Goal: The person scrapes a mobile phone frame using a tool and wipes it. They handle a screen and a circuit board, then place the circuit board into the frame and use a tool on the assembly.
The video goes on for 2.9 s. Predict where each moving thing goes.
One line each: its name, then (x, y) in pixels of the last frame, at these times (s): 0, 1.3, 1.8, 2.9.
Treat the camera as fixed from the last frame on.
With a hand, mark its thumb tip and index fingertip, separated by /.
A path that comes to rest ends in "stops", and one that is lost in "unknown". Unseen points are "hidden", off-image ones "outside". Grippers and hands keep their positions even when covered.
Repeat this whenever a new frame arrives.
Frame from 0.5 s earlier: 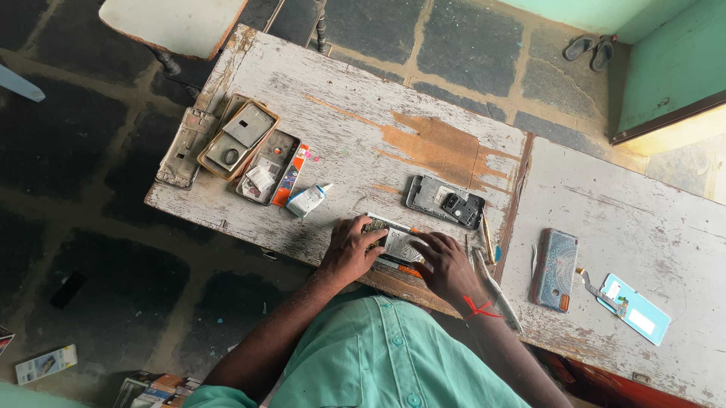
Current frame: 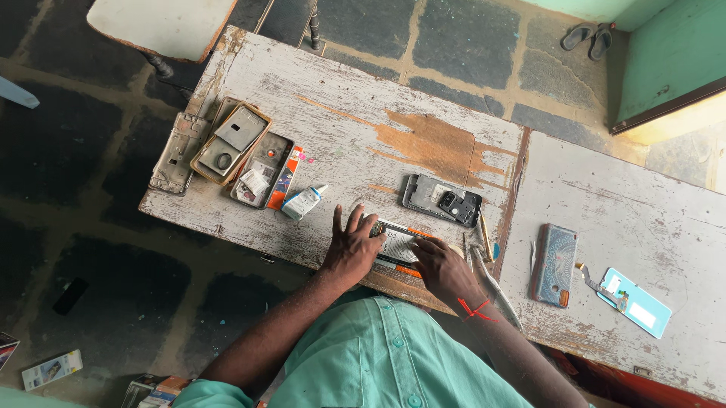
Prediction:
left hand: (378, 250)/(382, 238) (364, 234)/(382, 235) (361, 234)/(382, 235) (376, 265)/(383, 240)
right hand: (414, 265)/(412, 247) (395, 265)/(375, 246) (402, 266)/(381, 244) (408, 277)/(407, 254)

